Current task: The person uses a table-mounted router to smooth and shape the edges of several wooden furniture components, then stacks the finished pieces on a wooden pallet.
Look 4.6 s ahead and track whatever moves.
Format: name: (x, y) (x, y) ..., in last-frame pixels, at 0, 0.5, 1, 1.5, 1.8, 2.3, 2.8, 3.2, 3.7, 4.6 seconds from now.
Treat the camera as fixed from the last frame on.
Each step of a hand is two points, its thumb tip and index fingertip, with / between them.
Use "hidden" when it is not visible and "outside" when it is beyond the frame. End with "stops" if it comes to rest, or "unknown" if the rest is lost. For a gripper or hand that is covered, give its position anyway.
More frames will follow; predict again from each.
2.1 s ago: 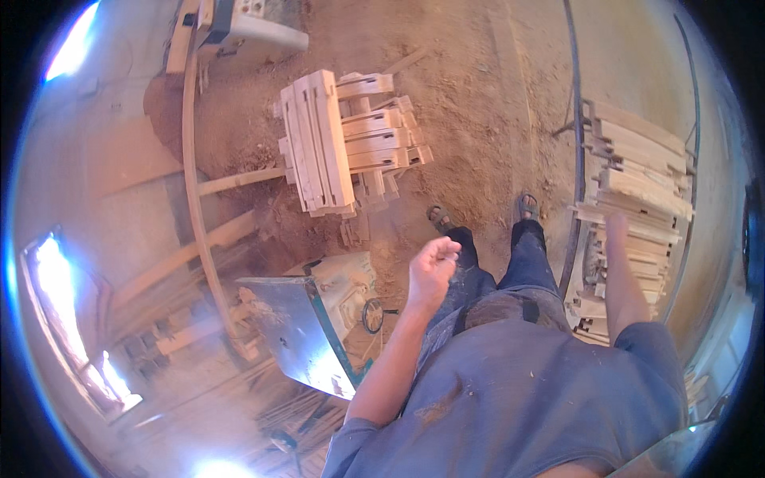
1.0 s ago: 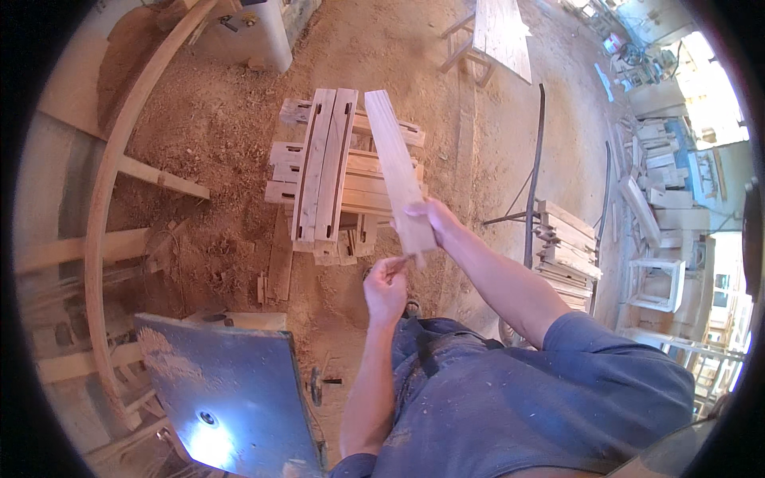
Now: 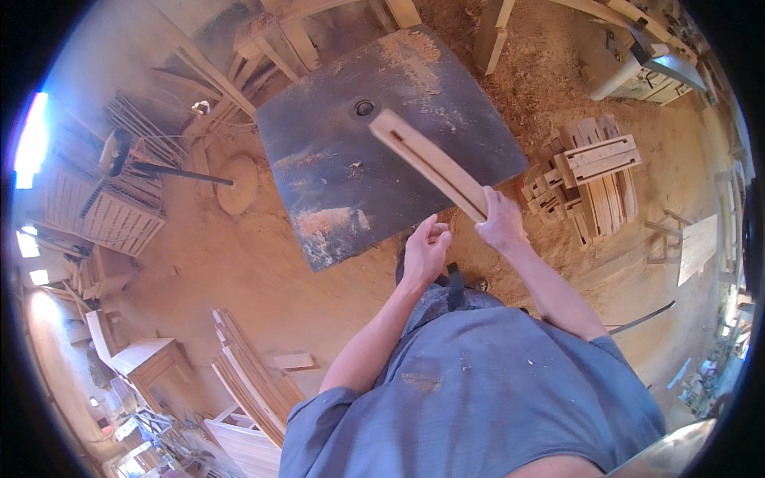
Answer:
grooved wooden rail with mortise: (435, 166) (448, 161) (453, 156) (452, 150) (451, 152) (443, 160) (442, 171) (458, 159) (459, 157) (445, 164)
left hand: (446, 233)/(436, 218) (399, 204)/(403, 189) (440, 138)/(441, 127) (434, 105)/(430, 107) (428, 105)/(421, 110) (421, 112)/(413, 116) (422, 121)/(417, 118) (435, 119)/(430, 119) (435, 112)/(429, 111) (421, 118)/(413, 118)
right hand: (485, 219)/(484, 192) (497, 206)/(500, 173) (505, 207)/(509, 173) (489, 186)/(492, 154) (488, 190)/(491, 158) (484, 191)/(484, 161) (484, 204)/(488, 177) (493, 197)/(502, 164) (495, 191)/(500, 159) (484, 196)/(487, 162)

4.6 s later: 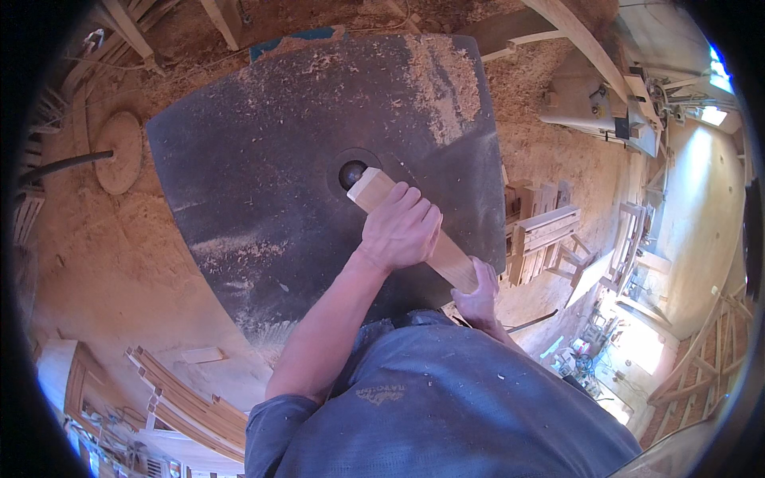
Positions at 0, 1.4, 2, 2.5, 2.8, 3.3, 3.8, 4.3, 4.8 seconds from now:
grooved wooden rail with mortise: (416, 232) (429, 223) (423, 225) (410, 237) (403, 248) (424, 238) (421, 229) (412, 234) (404, 242)
left hand: (435, 220)/(427, 222) (455, 219)/(440, 217) (448, 219)/(435, 220) (434, 229)/(422, 231) (433, 245)/(427, 240) (451, 235)/(437, 230) (448, 224)/(435, 222) (438, 228)/(425, 229) (426, 231)/(414, 234)
right hand: (455, 289)/(471, 257) (458, 286)/(477, 256) (455, 289)/(471, 259) (451, 292)/(463, 263) (448, 304)/(456, 268) (451, 298)/(469, 265) (450, 293)/(465, 263) (448, 294)/(459, 263) (447, 293)/(454, 263)

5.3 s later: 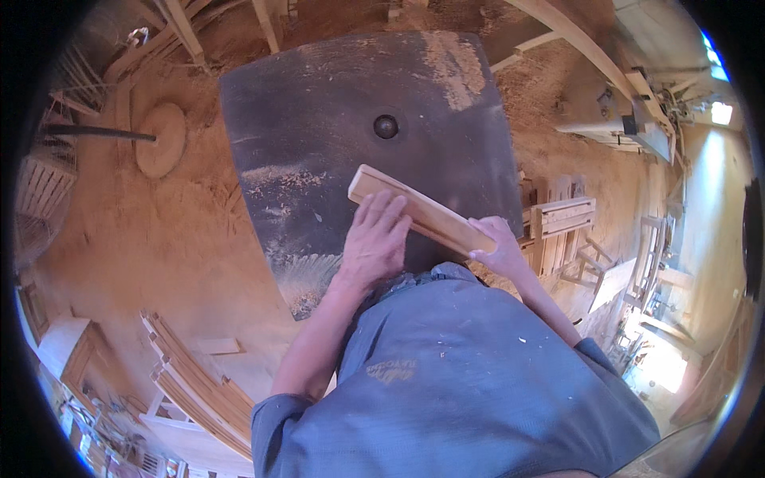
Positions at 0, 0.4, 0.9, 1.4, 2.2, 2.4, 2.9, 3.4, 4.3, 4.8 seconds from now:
grooved wooden rail with mortise: (423, 213) (429, 214) (425, 226) (422, 213) (416, 195) (414, 192) (405, 188) (404, 178) (397, 167) (363, 164)
left hand: (401, 233)/(405, 220) (354, 186)/(335, 170) (336, 181)/(318, 163) (348, 156)/(327, 136) (352, 137)/(323, 117) (357, 136)/(319, 119) (332, 128)/(295, 125) (340, 114)/(293, 112) (307, 98)/(264, 100) (245, 92)/(204, 102)
right hand: (472, 259)/(472, 219) (481, 259)/(490, 227) (478, 280)/(483, 251) (469, 283)/(471, 259) (467, 269)/(467, 245) (469, 266)/(469, 242) (467, 257)/(463, 235) (465, 247)/(461, 225) (449, 220)/(452, 210) (415, 192)/(415, 181)

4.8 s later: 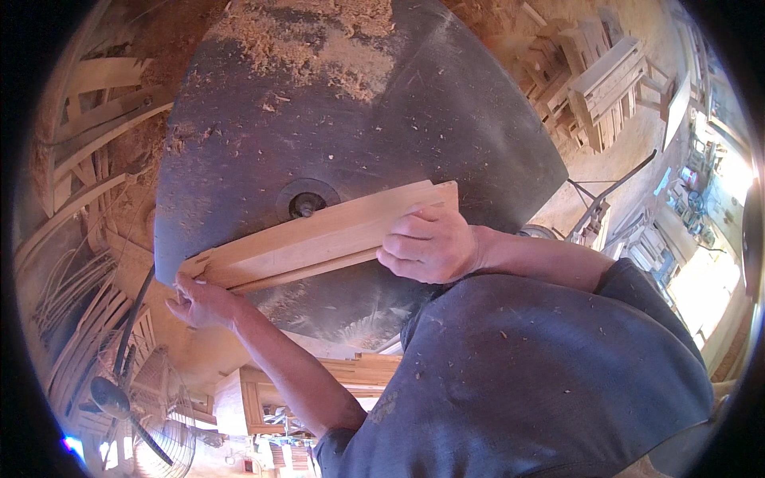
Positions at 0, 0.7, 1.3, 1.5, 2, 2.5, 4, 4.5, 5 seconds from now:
grooved wooden rail with mortise: (325, 237) (277, 268) (321, 275) (392, 259) (421, 252) (414, 251) (410, 225) (398, 245) (555, 257)
left hand: (179, 273)/(171, 297) (186, 322)/(194, 327) (223, 307)/(214, 307) (288, 281)/(265, 283) (309, 258)/(296, 255) (303, 249)/(290, 244) (280, 245)/(252, 257) (412, 251)/(371, 233) (559, 277)/(591, 237)
right hand: (397, 257)/(387, 254) (319, 295)/(315, 288) (443, 257)/(424, 252) (505, 255)/(495, 230) (522, 259)/(523, 235) (517, 263)/(517, 244) (526, 223)/(521, 197) (522, 255)/(527, 244) (687, 281)/(693, 173)

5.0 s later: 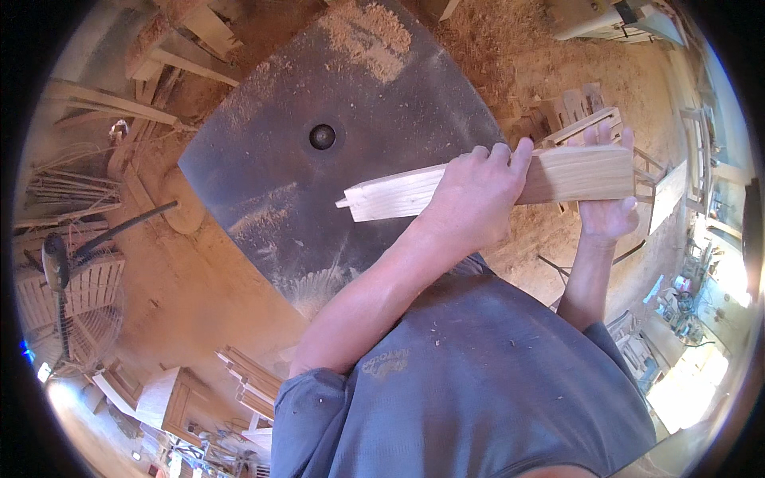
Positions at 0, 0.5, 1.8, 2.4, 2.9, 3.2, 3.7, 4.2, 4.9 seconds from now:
grooved wooden rail with mortise: (496, 183) (438, 213) (384, 193) (355, 175) (302, 168) (272, 180) (247, 199) (381, 205) (386, 193)
left hand: (500, 198)/(516, 146) (387, 215)/(369, 189) (296, 162)/(275, 150) (239, 157)/(216, 147) (194, 165)/(176, 167) (171, 189)/(157, 201) (167, 214)/(155, 235) (273, 190)/(266, 189) (277, 163)/(271, 156)
right hand: (634, 200)/(616, 128) (549, 228)/(543, 211) (472, 256)/(473, 220) (432, 212)/(422, 197) (374, 184)/(363, 173) (327, 178)/(318, 167) (323, 201)/(309, 187) (477, 243)/(475, 199) (481, 239)/(480, 210)

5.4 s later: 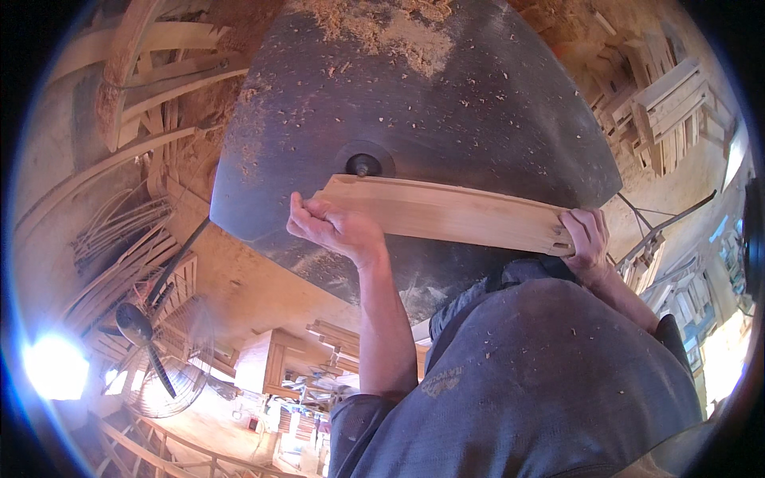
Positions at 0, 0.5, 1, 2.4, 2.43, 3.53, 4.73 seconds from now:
grooved wooden rail with mortise: (445, 213) (440, 212) (424, 205) (350, 210) (349, 209) (344, 223) (335, 248)
left hand: (309, 206)/(296, 193) (306, 203)/(294, 191) (281, 180)/(261, 198) (227, 220)/(218, 235) (226, 222)/(217, 237) (238, 253)/(230, 271) (260, 295)/(258, 306)
right hand: (559, 241)/(563, 213) (557, 245)/(560, 219) (540, 231)/(536, 214) (436, 205)/(429, 193) (435, 203)/(426, 191) (413, 244)/(399, 237) (375, 262)/(364, 258)

